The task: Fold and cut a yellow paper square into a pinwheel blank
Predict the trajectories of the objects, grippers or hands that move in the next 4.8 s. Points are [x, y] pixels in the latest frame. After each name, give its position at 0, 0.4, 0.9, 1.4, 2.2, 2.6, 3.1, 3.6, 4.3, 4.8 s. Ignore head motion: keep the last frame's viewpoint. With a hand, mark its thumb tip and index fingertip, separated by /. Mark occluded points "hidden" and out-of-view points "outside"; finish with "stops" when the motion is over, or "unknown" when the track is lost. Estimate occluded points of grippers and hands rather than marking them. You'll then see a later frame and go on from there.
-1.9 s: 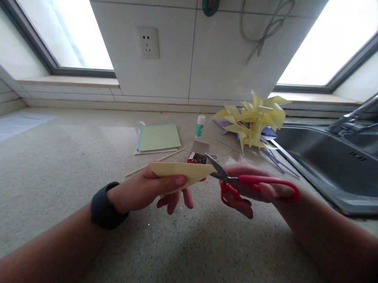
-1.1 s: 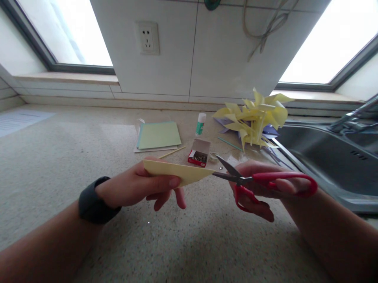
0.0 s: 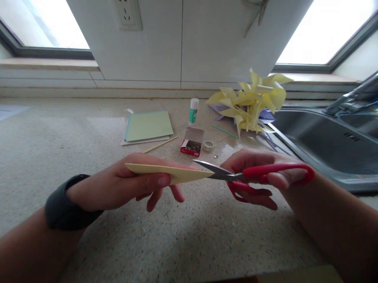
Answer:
folded yellow paper: [170, 172] [170, 172] [170, 173] [171, 172] [175, 179] [174, 175] [173, 176] [175, 174] stops
red-handled scissors: [234, 177] [234, 177] [234, 177] [233, 176] [231, 181] [234, 177] [234, 178] [233, 178] [228, 178] [227, 180]
left hand: [170, 180]/[195, 175] [170, 181]/[195, 176] [173, 179]/[186, 195] [172, 179]/[187, 187] [178, 186]/[191, 201] [175, 185]/[199, 183] [179, 184]/[195, 197] [178, 185]/[189, 197] [172, 175]/[192, 170] [173, 179]/[192, 174]
right hand: [284, 179]/[250, 198] [296, 181]/[257, 196] [277, 187]/[250, 192] [270, 186]/[252, 189] [272, 186]/[254, 195] [282, 181]/[253, 194] [276, 181]/[255, 194] [269, 185]/[251, 190] [274, 192]/[244, 191] [251, 199]/[243, 190]

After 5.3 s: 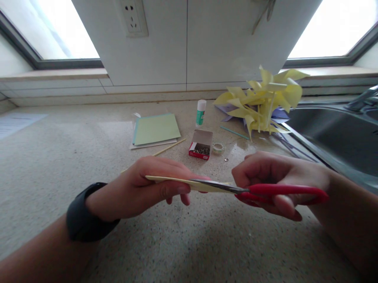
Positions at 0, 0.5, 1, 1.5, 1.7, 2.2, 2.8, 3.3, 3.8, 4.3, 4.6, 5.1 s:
folded yellow paper: [191, 184] [195, 186] [195, 187] [197, 191] [198, 192] [199, 193] [199, 191] [187, 172] [185, 170] [180, 157] [182, 158] [191, 163]
red-handled scissors: [242, 190] [241, 193] [240, 194] [239, 197] [237, 197] [235, 197] [234, 194] [233, 185] [231, 183] [225, 137] [231, 127] [226, 129]
left hand: [187, 190]/[208, 184] [188, 190]/[208, 186] [189, 194]/[213, 186] [191, 197]/[216, 187] [191, 197]/[218, 188] [192, 199]/[218, 189] [193, 195]/[216, 186] [192, 196]/[214, 161] [186, 181]/[202, 146] [191, 181]/[195, 134] [195, 183]/[200, 131] [201, 187]/[208, 133]
right hand: [272, 217]/[259, 202] [285, 213]/[256, 201] [261, 218]/[256, 205] [254, 223]/[252, 206] [256, 226]/[253, 206] [252, 227]/[251, 209] [250, 222]/[249, 207] [260, 220]/[249, 196] [256, 219]/[245, 194] [210, 169]/[217, 151] [206, 161]/[218, 143] [202, 157]/[216, 144]

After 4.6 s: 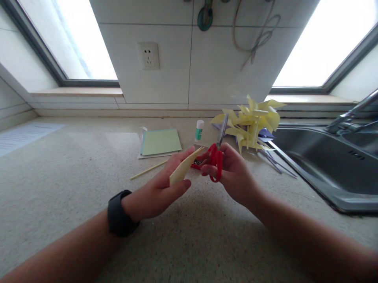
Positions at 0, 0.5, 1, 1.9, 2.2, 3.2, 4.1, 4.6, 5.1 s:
folded yellow paper: [183, 167] [190, 171] [192, 176] [195, 179] [191, 179] [194, 182] [194, 183] [205, 190] [194, 181]
red-handled scissors: [218, 146] [215, 147] [228, 148] [231, 149] [229, 149] [225, 151] [225, 151] [215, 150] [220, 147]
left hand: [192, 186]/[197, 148] [196, 190]/[202, 150] [194, 191]/[189, 143] [190, 178]/[193, 172] [192, 179]/[195, 165] [195, 184]/[200, 162] [196, 196]/[198, 158] [194, 192]/[196, 190] [185, 190]/[184, 186]
right hand: [200, 169]/[210, 157] [198, 167]/[209, 157] [204, 166]/[216, 158] [208, 169]/[220, 160] [206, 168]/[220, 161] [205, 170]/[217, 162] [205, 169]/[217, 160] [201, 167]/[207, 162] [213, 162]/[212, 164]

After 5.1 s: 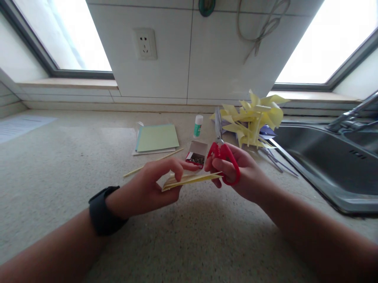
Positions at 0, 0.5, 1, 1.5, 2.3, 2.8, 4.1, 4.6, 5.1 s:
folded yellow paper: [190, 180] [183, 175] [170, 161] [167, 162] [173, 164] [176, 171] [173, 174] [174, 176] [177, 175]
red-handled scissors: [220, 143] [221, 145] [236, 168] [230, 172] [229, 172] [235, 178] [240, 184] stops
left hand: [181, 190]/[179, 186] [184, 182]/[190, 174] [172, 155]/[175, 153] [169, 153]/[176, 156] [173, 165]/[182, 158] [173, 174]/[189, 166] [170, 179]/[186, 171] [172, 181]/[189, 175] [174, 179]/[189, 173]
right hand: [212, 160]/[211, 162] [218, 164]/[214, 165] [260, 176]/[230, 178] [251, 182]/[225, 180] [249, 183]/[240, 192] [255, 189]/[242, 194] [261, 194]/[253, 194] [260, 197]/[251, 195] [261, 201]/[250, 193]

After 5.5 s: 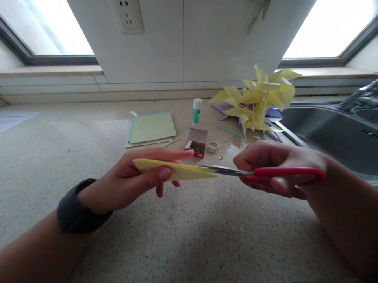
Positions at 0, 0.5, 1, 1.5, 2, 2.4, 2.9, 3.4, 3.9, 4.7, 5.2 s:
folded yellow paper: [175, 170] [178, 168] [179, 170] [181, 174] [181, 174] [186, 177] [189, 179] [192, 183] [193, 186] [198, 178] [201, 175]
red-handled scissors: [247, 174] [247, 173] [246, 174] [247, 177] [246, 178] [244, 179] [243, 180] [241, 183] [239, 186] [239, 179] [240, 180]
left hand: [170, 172]/[191, 154] [167, 166]/[193, 159] [172, 174]/[195, 162] [172, 179]/[196, 166] [173, 178]/[196, 168] [180, 184]/[203, 166] [178, 186]/[204, 172] [183, 188]/[210, 172] [187, 191]/[215, 177] [179, 172]/[187, 164] [180, 173]/[190, 165]
right hand: [279, 193]/[260, 185] [279, 193]/[261, 185] [272, 187]/[263, 184] [283, 199]/[262, 187] [275, 194]/[262, 189] [275, 197]/[261, 189] [270, 202]/[256, 189] [265, 203]/[256, 191] [266, 207]/[255, 194] [265, 205]/[256, 186] [262, 201]/[251, 185]

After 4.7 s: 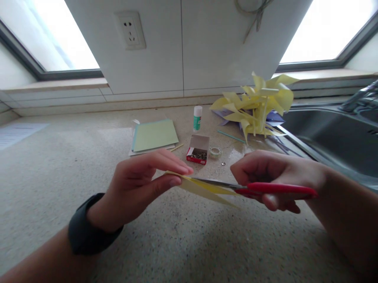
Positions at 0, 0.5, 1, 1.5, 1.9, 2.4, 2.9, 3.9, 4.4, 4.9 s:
folded yellow paper: [200, 188] [203, 185] [203, 187] [204, 188] [198, 190] [182, 165] [172, 159] [175, 157] [177, 159] [180, 166]
red-handled scissors: [242, 187] [242, 188] [241, 189] [240, 188] [237, 190] [254, 169] [259, 170] [258, 168] [258, 168] [255, 173]
left hand: [181, 181]/[189, 174] [183, 182]/[192, 175] [184, 183]/[194, 174] [183, 184]/[191, 175] [193, 201]/[211, 181] [179, 173]/[197, 163] [169, 164]/[185, 158] [171, 164]/[185, 161] [174, 165]/[187, 162] [177, 171]/[188, 176]
right hand: [267, 214]/[259, 194] [265, 210]/[254, 193] [263, 212]/[256, 195] [251, 210]/[252, 195] [252, 216]/[253, 198] [294, 187]/[266, 184] [300, 188]/[274, 183] [297, 188]/[272, 181] [295, 186]/[269, 182] [290, 190]/[271, 186]

